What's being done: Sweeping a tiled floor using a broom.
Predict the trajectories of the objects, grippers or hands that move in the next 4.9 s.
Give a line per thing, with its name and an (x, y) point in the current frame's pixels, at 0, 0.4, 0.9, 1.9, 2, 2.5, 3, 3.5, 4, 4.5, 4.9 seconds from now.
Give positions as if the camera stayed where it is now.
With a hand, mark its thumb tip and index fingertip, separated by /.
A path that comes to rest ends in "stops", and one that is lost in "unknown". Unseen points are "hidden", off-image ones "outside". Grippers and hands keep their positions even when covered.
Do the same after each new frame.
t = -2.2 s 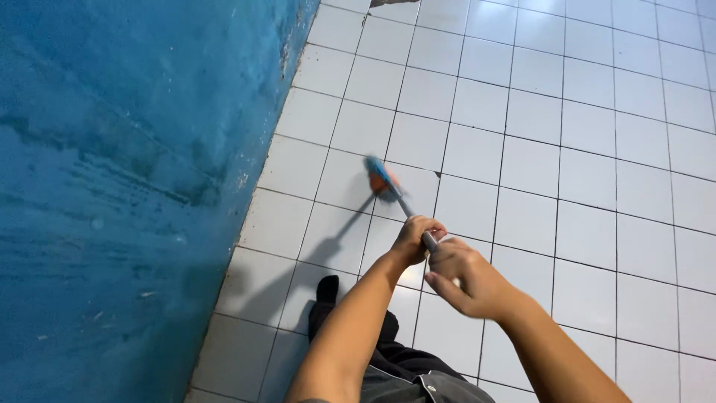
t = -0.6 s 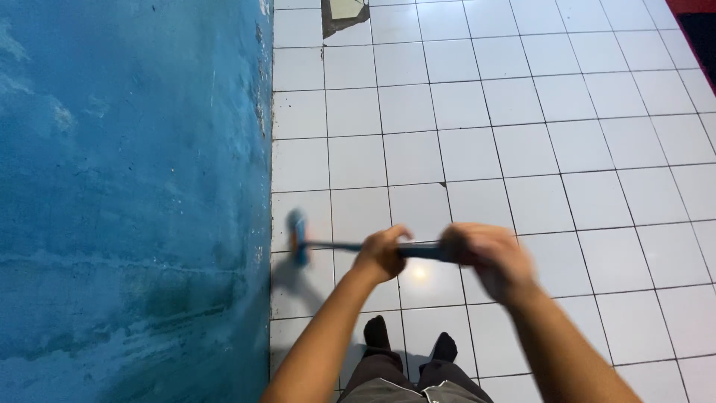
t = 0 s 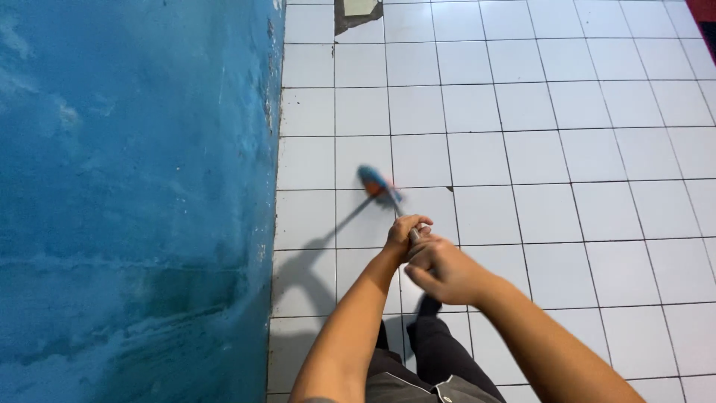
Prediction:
blue and orange broom with gray handle: (396, 208) (384, 228) (354, 258) (342, 193) (346, 200) (445, 154) (385, 139) (396, 160) (530, 196) (542, 242) (473, 192)
left hand: (428, 231)/(430, 225) (442, 234)/(443, 222) (392, 251)/(395, 245) (376, 215)/(375, 206) (377, 216)/(377, 213) (475, 187)/(473, 187) (426, 175)/(432, 166) (431, 197)/(436, 193) (574, 253)/(568, 250) (533, 304)/(544, 300) (470, 241)/(474, 241)
right hand: (411, 271)/(433, 282) (516, 266)/(535, 270) (436, 233)/(452, 249) (419, 199)/(413, 209) (418, 204)/(420, 223) (468, 183)/(489, 192) (503, 131)/(505, 161) (457, 170)/(471, 191) (617, 281)/(621, 311) (573, 283)/(567, 305) (517, 267)/(506, 285)

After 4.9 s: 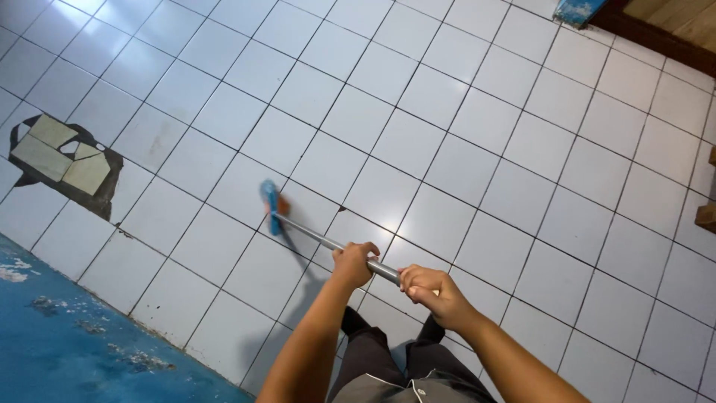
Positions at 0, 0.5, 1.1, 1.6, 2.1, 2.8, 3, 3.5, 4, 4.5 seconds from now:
blue and orange broom with gray handle: (330, 244) (550, 246) (522, 243) (571, 197) (649, 170) (609, 128) outside outside (693, 100) outside
left hand: (374, 259)/(377, 255) (597, 270)/(595, 264) (538, 274)/(536, 270) (578, 230)/(590, 224) (642, 219)/(634, 220) (620, 170)/(616, 173) outside outside (673, 143)/(678, 140) outside
right hand: (411, 289)/(422, 304) outside (653, 310)/(648, 325) outside (688, 211)/outside outside outside outside outside outside

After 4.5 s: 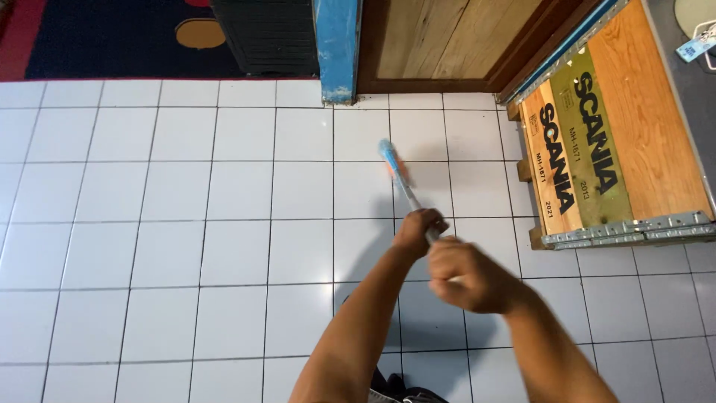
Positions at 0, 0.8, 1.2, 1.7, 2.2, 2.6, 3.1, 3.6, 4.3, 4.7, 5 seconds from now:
blue and orange broom with gray handle: (413, 203) (338, 206) (433, 146) (399, 169) (532, 90) (528, 94) (536, 54) (554, 95) (637, 135) (608, 187) (577, 166)
left hand: (440, 226)/(439, 227) (394, 224)/(400, 218) (463, 185)/(464, 180) (426, 198)/(429, 193) (565, 127)/(572, 120) (546, 142)/(538, 144) (565, 114)/(550, 118) (525, 122)/(532, 136) (654, 198)/(627, 194) (578, 235)/(566, 227) (570, 219)/(553, 217)
right hand: (434, 287)/(457, 283) (456, 214)/(469, 227) (446, 196)/(465, 198) (501, 176)/(509, 184) (683, 100)/(701, 109) (595, 127)/(616, 127) (646, 77)/(670, 82) (529, 134)/(541, 138) outside (605, 228)/(631, 235) (637, 228)/(651, 236)

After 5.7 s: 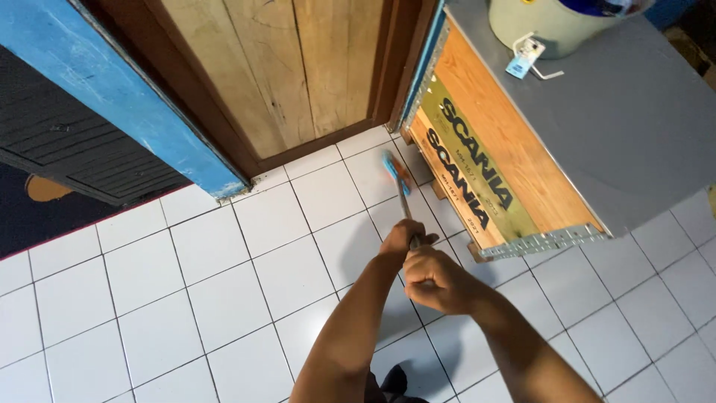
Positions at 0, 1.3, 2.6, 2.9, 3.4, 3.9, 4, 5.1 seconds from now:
blue and orange broom with gray handle: (405, 208) (404, 121) (235, 300) (217, 387) (197, 344) (247, 178) (249, 179) (166, 248)
left hand: (432, 238)/(420, 238) (441, 146)/(438, 136) (273, 235)/(272, 238) (265, 311)/(262, 320) (248, 269)/(246, 281) (293, 149)/(283, 154) (296, 152)/(287, 154) (199, 197)/(192, 197)
right hand: (412, 292)/(432, 288) (446, 128)/(461, 128) (224, 256)/(254, 246) (259, 338)/(273, 317) (229, 246)/(250, 240) (267, 146)/(275, 135) (274, 144)/(281, 136) (135, 199)/(149, 183)

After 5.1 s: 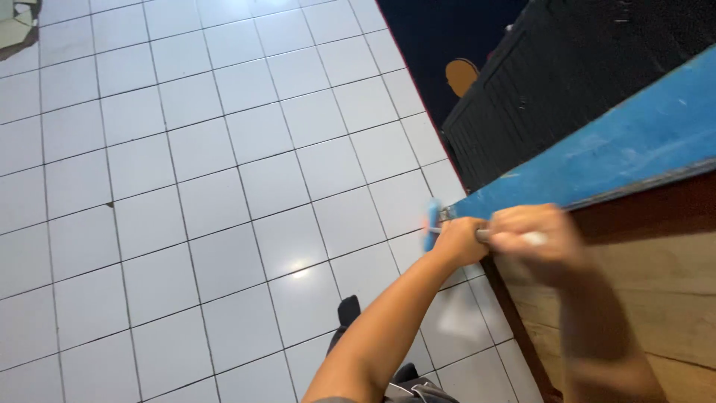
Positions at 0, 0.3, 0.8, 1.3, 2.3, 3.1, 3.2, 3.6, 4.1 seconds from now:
blue and orange broom with gray handle: (435, 231) (369, 218) (291, 202) (433, 150) (360, 142) (400, 120) (367, 126) (342, 77) (403, 85)
left hand: (484, 244)/(482, 235) (423, 244)/(417, 243) (352, 209)/(339, 217) (492, 164)/(475, 163) (403, 157)/(391, 160) (448, 149)/(437, 155) (412, 151)/(405, 156) (387, 103)/(373, 114) (418, 141)/(415, 116)
right hand: (501, 240)/(519, 248) (415, 266)/(435, 272) (374, 232)/(389, 240) (497, 127)/(515, 141) (457, 155)/(460, 161) (485, 123)/(499, 124) (451, 129)/(461, 130) (416, 88)/(420, 92) (412, 125)/(424, 126)

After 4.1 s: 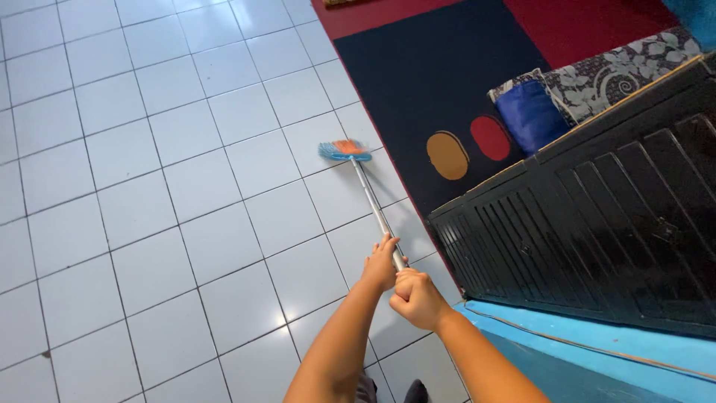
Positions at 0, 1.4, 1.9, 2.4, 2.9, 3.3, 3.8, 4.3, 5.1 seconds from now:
blue and orange broom with gray handle: (380, 219) (370, 332) (275, 319) (273, 259) (296, 228) (301, 198) (409, 100) (298, 170) (307, 173)
left hand: (403, 270)/(396, 238) (427, 316)/(414, 324) (341, 310)/(334, 316) (355, 229)/(335, 245) (352, 222)/(346, 217) (350, 189)/(343, 193) (420, 115)/(414, 120) (344, 172)/(336, 180) (363, 170)/(358, 173)
right hand: (396, 295)/(412, 299) (484, 338)/(496, 356) (374, 322)/(378, 334) (363, 238)/(371, 234) (345, 220)/(354, 220) (371, 164)/(379, 165) (418, 66)/(419, 68) (367, 154)/(378, 154) (347, 158)/(354, 162)

